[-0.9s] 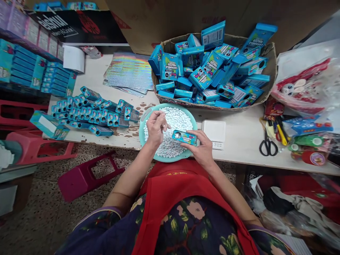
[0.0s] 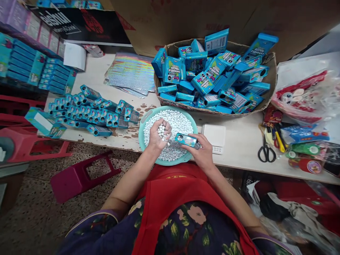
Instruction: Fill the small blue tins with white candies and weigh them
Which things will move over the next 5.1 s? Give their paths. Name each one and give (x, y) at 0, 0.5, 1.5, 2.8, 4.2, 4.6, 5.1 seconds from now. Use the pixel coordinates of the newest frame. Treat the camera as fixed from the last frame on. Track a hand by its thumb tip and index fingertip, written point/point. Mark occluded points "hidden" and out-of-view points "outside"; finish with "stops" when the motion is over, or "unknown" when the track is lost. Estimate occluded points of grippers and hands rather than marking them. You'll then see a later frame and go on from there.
small blue tin: (186, 140) (176, 139) (179, 138) (224, 136) (222, 137) (222, 137) (229, 135)
small blue tin: hidden hidden hidden hidden (261, 157) (257, 157) (253, 155)
left hand: (165, 119)/(165, 126) (162, 115)/(162, 123) (162, 115)/(165, 126) (183, 98)/(186, 94) (179, 131)/(179, 130) (176, 129)/(176, 127) (220, 136)/(224, 131)
right hand: (182, 145)/(187, 135) (171, 144)/(175, 134) (174, 142)/(178, 132) (222, 139)/(229, 134) (265, 159)/(270, 159) (259, 158)/(265, 160) (253, 156)/(262, 157)

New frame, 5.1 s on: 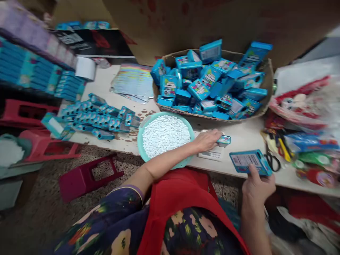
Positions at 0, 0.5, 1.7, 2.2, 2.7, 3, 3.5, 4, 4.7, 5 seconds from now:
small blue tin: (223, 140) (121, 134) stops
small blue tin: (250, 162) (195, 142) (177, 145) (170, 145) (170, 142) (170, 142) (171, 139) (169, 140) (172, 140) (181, 144)
left hand: (215, 141)/(219, 136) (123, 137)/(118, 133) (160, 127)/(160, 130) (154, 123)/(155, 128) (155, 121)/(156, 126) (156, 120)/(158, 127) (157, 120)/(159, 125) (158, 121)/(160, 125) (157, 126)/(162, 126) (165, 120)/(167, 122)
right hand: (249, 163)/(259, 164) (196, 147)/(202, 139) (173, 148)/(178, 141) (167, 148)/(169, 141) (165, 145)/(168, 137) (164, 144)/(167, 137) (165, 144)/(168, 136) (165, 143)/(168, 135) (166, 143)/(170, 135) (177, 148)/(183, 139)

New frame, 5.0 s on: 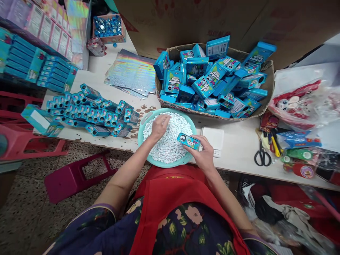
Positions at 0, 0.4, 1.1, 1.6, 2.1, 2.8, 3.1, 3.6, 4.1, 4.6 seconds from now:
small blue tin: (189, 142) (195, 143) (175, 142) (176, 140) (178, 140) (186, 141) (203, 142) (219, 138) stops
left hand: (170, 117)/(172, 119) (175, 127)/(172, 131) (160, 118)/(162, 127) (166, 120)/(166, 127) (166, 115)/(167, 123) (179, 117)/(177, 123) (171, 123)/(170, 121) (179, 129)/(175, 129) (168, 120)/(169, 123) (168, 116)/(168, 122)
right hand: (185, 146)/(191, 137) (190, 146)/(196, 138) (170, 145)/(173, 137) (172, 144)/(175, 136) (173, 144)/(177, 136) (184, 145)/(188, 136) (202, 146)/(208, 138) (224, 135)/(234, 130) unknown

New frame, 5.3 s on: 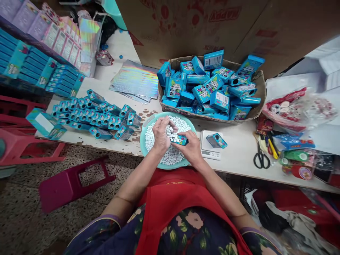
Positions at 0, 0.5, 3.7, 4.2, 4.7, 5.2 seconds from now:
small blue tin: (178, 140) (180, 139) (188, 145) (186, 146) stops
right hand: (173, 141)/(178, 136) (173, 142)/(178, 135) (182, 149)/(193, 142) unknown

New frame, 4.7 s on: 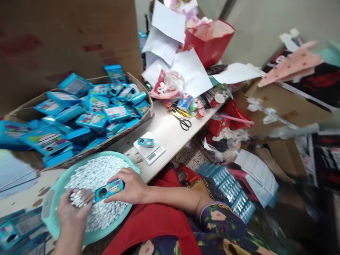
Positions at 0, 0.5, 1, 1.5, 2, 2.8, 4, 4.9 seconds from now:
small blue tin: (146, 142) (146, 142) (146, 142) (146, 142) (146, 142) (128, 157) (144, 143) (142, 141)
small blue tin: (109, 190) (110, 190) (107, 193) (109, 187) (165, 142) (168, 135) stops
right hand: (101, 205)/(107, 185) (103, 201)/(103, 189) (100, 204)/(99, 194) (101, 198)/(99, 190) (161, 146)/(166, 139) (126, 162)/(125, 152) (145, 145)/(146, 138) (175, 137)/(178, 133)

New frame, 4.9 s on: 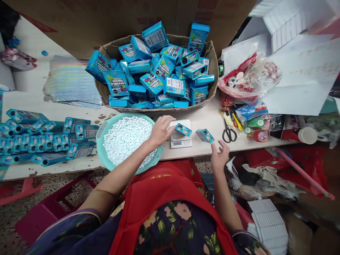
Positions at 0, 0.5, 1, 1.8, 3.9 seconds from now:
small blue tin: (183, 130) (184, 130) (154, 143) (144, 145) hidden
left hand: (175, 126)/(177, 121) (146, 131)/(143, 133) (129, 126)/(135, 135) (133, 142)/(134, 144) (88, 135)/(58, 147)
right hand: (213, 144)/(218, 141) (187, 137)/(195, 129) (159, 145)/(161, 137) (152, 146)/(155, 137) (68, 125)/(58, 111)

